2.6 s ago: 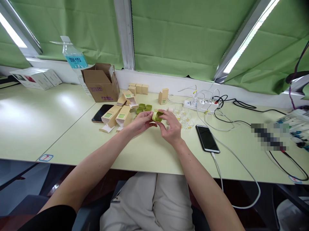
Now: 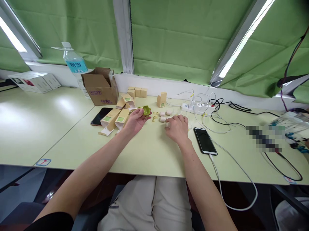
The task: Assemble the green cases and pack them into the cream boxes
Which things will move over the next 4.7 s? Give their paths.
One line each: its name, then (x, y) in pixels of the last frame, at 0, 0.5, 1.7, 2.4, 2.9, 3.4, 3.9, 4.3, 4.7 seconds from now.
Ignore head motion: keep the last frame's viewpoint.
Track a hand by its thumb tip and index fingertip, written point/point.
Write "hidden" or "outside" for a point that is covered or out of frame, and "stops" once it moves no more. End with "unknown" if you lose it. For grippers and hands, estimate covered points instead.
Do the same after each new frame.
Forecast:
green plastic case: (147, 111) (147, 112) (157, 119) (152, 117) (154, 120) stops
white rounded insert: (168, 125) (166, 125) (162, 120) (157, 118) (157, 121) (157, 121) (157, 121) (157, 122) hidden
left hand: (145, 108)/(145, 110) (146, 110)/(144, 110) (161, 121)/(160, 115) (158, 117)/(159, 113) (160, 124)/(162, 120) (162, 122)/(163, 117) (161, 123)/(164, 118) (163, 125)/(163, 117) (162, 123)/(163, 115)
right hand: (168, 126)/(167, 122) (167, 126)/(166, 123) (161, 117)/(160, 118) (159, 122)/(159, 112) (159, 124)/(155, 116) stops

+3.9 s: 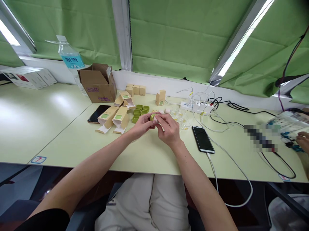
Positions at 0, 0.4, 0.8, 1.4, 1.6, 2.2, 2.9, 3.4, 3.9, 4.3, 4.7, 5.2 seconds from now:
green plastic case: (153, 117) (152, 118) (152, 117) (152, 118) (152, 118) (151, 118) (151, 116) (147, 110) (148, 112) (149, 111) (148, 111) (154, 116)
white rounded insert: (155, 119) (155, 120) hidden hidden hidden (155, 119) (155, 116) (153, 110) (153, 111) (154, 111) (153, 111) (158, 116)
clear plastic cover: hidden hidden hidden hidden hidden hidden hidden (177, 127) (165, 132) (165, 133) (161, 116) (161, 117)
left hand: (159, 121)/(162, 116) (161, 123)/(162, 115) (161, 121)/(161, 113) (162, 124)/(161, 113) (162, 123)/(161, 113) (156, 126)/(160, 116) (152, 117)/(157, 114) (153, 116)/(149, 106) (155, 117)/(150, 107) (156, 117)/(151, 107) (154, 116)/(151, 105) (156, 122)/(157, 109)
right hand: (158, 122)/(153, 115) (158, 122)/(152, 115) (157, 122)/(152, 114) (159, 122)/(152, 114) (158, 122)/(152, 114) (158, 124)/(153, 114) (159, 121)/(157, 109) (181, 128)/(178, 128) (161, 138)/(162, 129) (161, 138)/(163, 125) (160, 119)/(161, 110) (158, 122)/(160, 112)

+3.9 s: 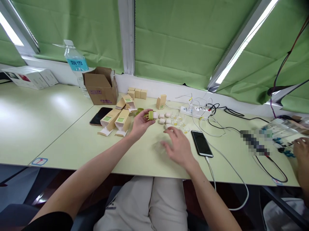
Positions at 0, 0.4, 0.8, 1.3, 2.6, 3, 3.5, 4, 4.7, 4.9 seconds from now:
green plastic case: (151, 116) (151, 115) (151, 115) (156, 120) (162, 123) (163, 117) (175, 117) (184, 116) (174, 118) (172, 118)
white rounded insert: (155, 115) (156, 115) (155, 115) (159, 120) hidden hidden hidden hidden hidden (167, 118)
clear plastic cover: (167, 136) (167, 137) (163, 120) (163, 121) (163, 128) (161, 122) (171, 119) (179, 115) (170, 116) (166, 119)
cream box with green label: (161, 102) (161, 102) (161, 102) (161, 102) (161, 102) (161, 102) (162, 103) (154, 120) (153, 136) (154, 134)
left hand: (157, 121)/(152, 111) (158, 121)/(153, 111) (156, 120)/(153, 109) (158, 125)/(158, 114) (162, 129)/(166, 115) (160, 117)/(161, 105) (167, 99)/(163, 96) (154, 111)/(147, 107) (156, 141)/(151, 129) (153, 136)/(157, 129)
right hand: (163, 141)/(163, 133) (162, 141)/(165, 129) (161, 123)/(163, 114) (160, 126)/(162, 116) (157, 126)/(161, 116) (163, 121)/(164, 114) (172, 116)/(175, 113) (180, 115)/(184, 112) (170, 119)/(175, 114) (167, 123)/(174, 116)

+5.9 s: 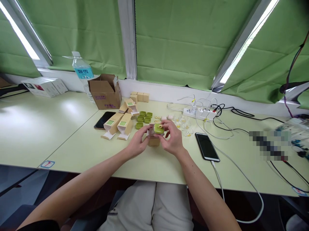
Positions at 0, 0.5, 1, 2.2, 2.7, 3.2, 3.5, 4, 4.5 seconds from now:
green plastic case: (159, 129) (154, 134) (154, 137) hidden hidden hidden hidden hidden hidden
cream box with green label: (154, 139) (153, 140) (152, 140) (152, 139) (152, 137) (154, 110) (144, 99) (140, 101) (140, 100)
left hand: (150, 136)/(154, 127) (148, 137)/(153, 124) (149, 136)/(152, 124) (151, 135)/(149, 136) (154, 141)/(154, 135) (152, 113)/(157, 106) (148, 102)/(146, 96) (146, 103)/(144, 97) (142, 101)/(143, 97)
right hand: (156, 134)/(160, 129) (154, 139)/(154, 134) (154, 141)/(152, 137) (156, 136)/(156, 136) (157, 134)/(156, 138) (171, 128)/(168, 124) (167, 130)/(164, 124) (161, 134)/(158, 128) (158, 134)/(156, 135)

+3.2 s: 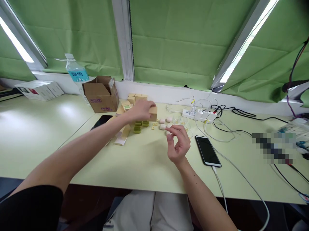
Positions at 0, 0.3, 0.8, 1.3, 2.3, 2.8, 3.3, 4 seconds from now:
cream box with green label: (152, 114) (142, 101) (139, 103) stops
cream box with green label: (127, 107) hidden hidden hidden (148, 111) (154, 127) stops
left hand: (150, 116)/(154, 108) (145, 104)/(144, 98) (144, 106)/(142, 99) (139, 104)/(140, 100) (150, 127)/(154, 117) (152, 139)/(149, 122) (152, 137)/(156, 127) (151, 136)/(155, 125)
right hand: (169, 134)/(165, 130) (165, 137)/(161, 131) (159, 141)/(155, 135) (155, 140)/(153, 140) (161, 130)/(162, 119) (158, 134)/(158, 124) (159, 133)/(160, 125) (153, 140)/(156, 125)

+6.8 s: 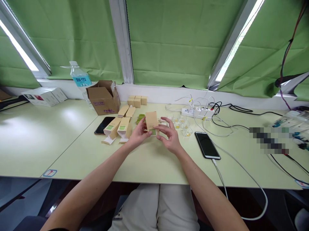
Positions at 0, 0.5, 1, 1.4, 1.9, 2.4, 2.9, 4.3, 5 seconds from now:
cream box with green label: (152, 123) (155, 144) stops
green plastic case: hidden (138, 128) (141, 129) (140, 124) (150, 115) (154, 119) (158, 123) (158, 120) (159, 119)
small yellow clip: hidden hidden (155, 126) (158, 124) (163, 120) (163, 120) (161, 123) (158, 121) hidden
left hand: (152, 131)/(150, 118) (145, 139)/(155, 129) (140, 131)/(141, 127) (142, 128)/(140, 121) (154, 120)/(149, 111) (152, 121)/(155, 110) (157, 124)/(160, 118) (155, 122)/(158, 118) (156, 121)/(156, 118)
right hand: (157, 134)/(155, 128) (168, 125)/(167, 126) (159, 126)/(156, 128) (156, 125)/(154, 126) (164, 118)/(168, 118) (163, 120)/(163, 117) (163, 122)/(158, 123) (161, 125)/(154, 120) (161, 125)/(158, 119)

